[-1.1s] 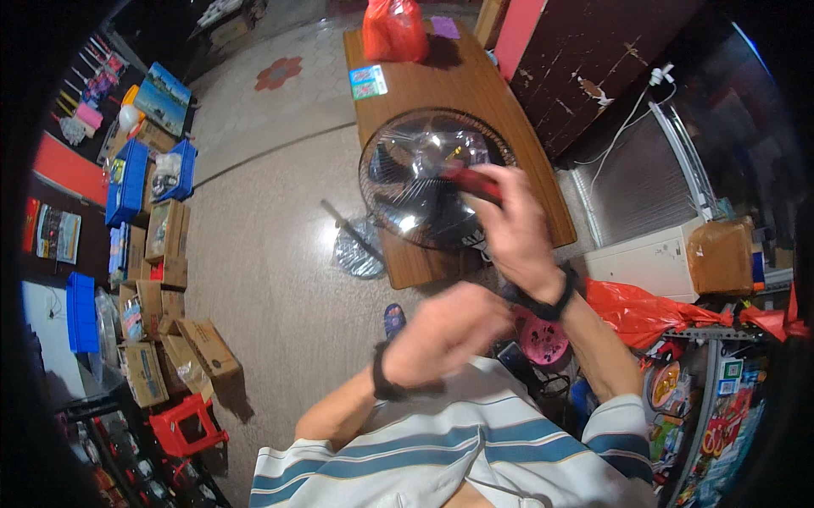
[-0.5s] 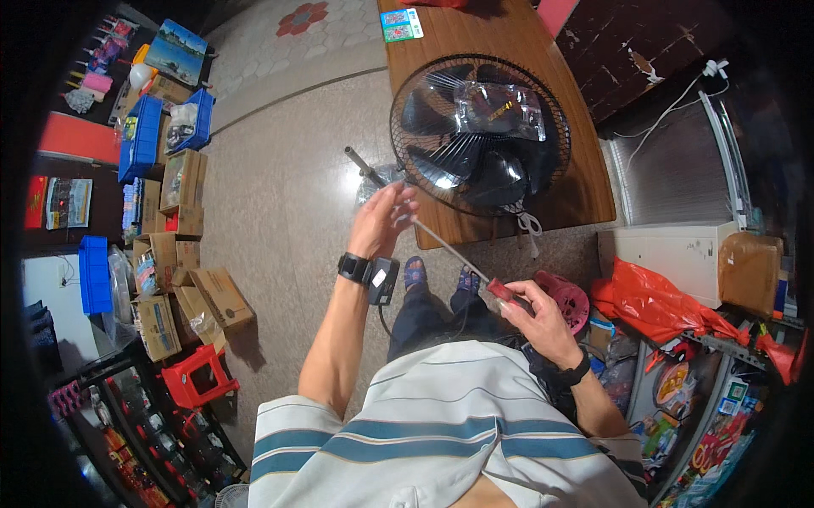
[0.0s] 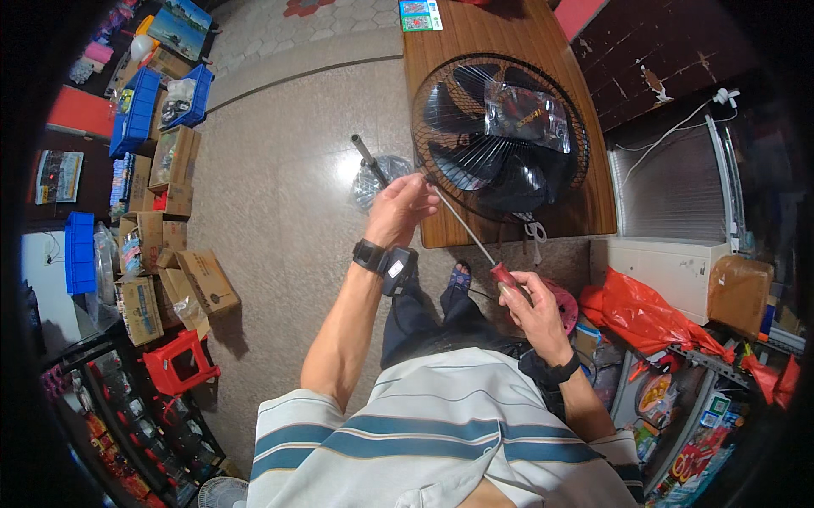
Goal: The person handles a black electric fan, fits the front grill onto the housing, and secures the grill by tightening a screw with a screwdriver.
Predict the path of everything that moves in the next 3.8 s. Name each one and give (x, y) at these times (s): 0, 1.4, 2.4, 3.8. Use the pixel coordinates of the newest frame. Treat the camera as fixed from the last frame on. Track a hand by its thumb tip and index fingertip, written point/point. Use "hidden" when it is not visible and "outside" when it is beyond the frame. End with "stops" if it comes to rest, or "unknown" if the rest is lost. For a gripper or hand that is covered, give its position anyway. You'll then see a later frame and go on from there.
red-handled screwdriver: (483, 250) (467, 249) (469, 245) (465, 238)
left hand: (412, 179)/(421, 179) (408, 178)/(416, 174) (402, 154)/(410, 162) (405, 159)/(407, 164)
right hand: (500, 293)/(499, 285) (487, 280)/(477, 277) (477, 278)/(483, 269) (473, 277)/(480, 268)

